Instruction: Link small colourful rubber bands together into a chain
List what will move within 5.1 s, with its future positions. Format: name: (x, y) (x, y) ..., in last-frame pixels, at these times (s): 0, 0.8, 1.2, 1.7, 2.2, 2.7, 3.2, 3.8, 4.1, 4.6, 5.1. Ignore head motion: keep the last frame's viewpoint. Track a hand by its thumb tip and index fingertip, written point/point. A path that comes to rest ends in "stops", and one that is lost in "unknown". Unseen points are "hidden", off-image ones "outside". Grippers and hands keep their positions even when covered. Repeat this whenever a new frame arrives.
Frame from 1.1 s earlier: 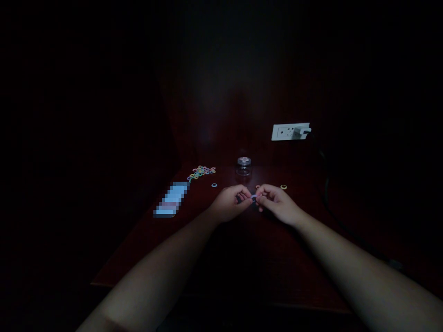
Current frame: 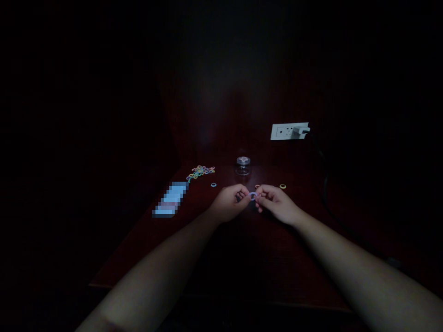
left hand: (251, 198)/(250, 199) (251, 200)/(250, 200) (251, 199)/(249, 199) (252, 195)/(251, 191) (254, 196)/(251, 192) (254, 199)/(251, 190) (253, 196)/(251, 191) (252, 195)/(252, 185) (252, 195)/(255, 187) (252, 196)/(257, 189) (252, 195)/(259, 190)
right hand: (253, 198)/(256, 200) (256, 195)/(258, 197) (255, 196)/(256, 198) (255, 197)/(253, 196) (256, 197)/(251, 193) (256, 194)/(252, 191) (256, 193)/(254, 189) (257, 193)/(257, 189) (256, 194)/(258, 190) (256, 196)/(261, 191) (256, 195)/(258, 194)

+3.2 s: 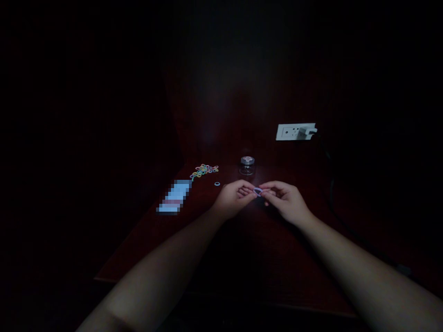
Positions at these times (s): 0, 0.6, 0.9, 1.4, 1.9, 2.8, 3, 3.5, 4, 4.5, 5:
right hand: (261, 193)/(259, 189) (262, 193)/(262, 189) (261, 194)/(263, 190) (261, 196)/(265, 191) (261, 195)/(263, 194) (262, 192)/(261, 197) (261, 192)/(263, 199) (259, 198)/(260, 196) (260, 196)/(261, 198) (262, 193)/(265, 195) (260, 196)/(260, 194)

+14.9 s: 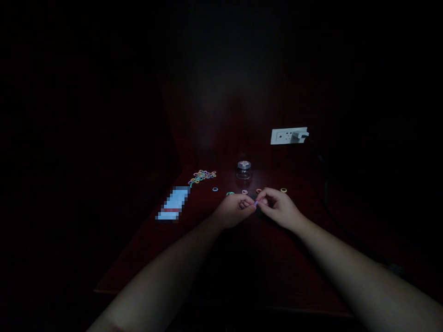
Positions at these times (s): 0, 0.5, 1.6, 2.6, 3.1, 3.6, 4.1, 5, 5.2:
left hand: (258, 208)/(257, 210) (255, 206)/(255, 205) (252, 202)/(252, 202) (253, 203)/(251, 201) (253, 203)/(252, 201) (253, 202)/(252, 202) (253, 201)/(253, 201) (254, 208)/(252, 205) (252, 208)/(253, 208)

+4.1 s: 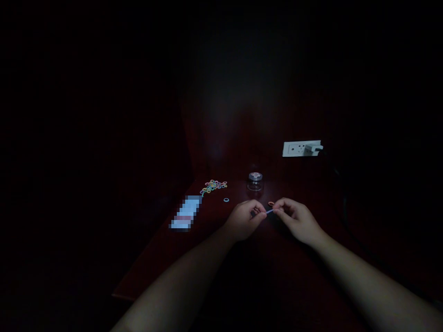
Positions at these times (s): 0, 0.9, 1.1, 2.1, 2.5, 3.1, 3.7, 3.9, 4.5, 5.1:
purple rubber band: (269, 211) (267, 216) (266, 219) (290, 201) (287, 201) (285, 203) hidden hidden hidden hidden
left hand: (265, 214)/(265, 214) (266, 221)/(265, 217) (265, 221)/(265, 221) (264, 227)/(263, 222) (265, 227)/(263, 224) (265, 227)/(264, 224) (265, 227)/(263, 225) (265, 228)/(263, 225) (263, 229)/(262, 226) (223, 199)/(217, 197)
right hand: (274, 209)/(274, 212) (267, 217)/(269, 221) (266, 220)/(270, 223) (295, 201)/(296, 204) (291, 204)/(292, 206) (290, 203)/(292, 205) (290, 215)/(281, 201) (288, 215)/(281, 202) (290, 217)/(280, 203) (285, 213)/(278, 200)

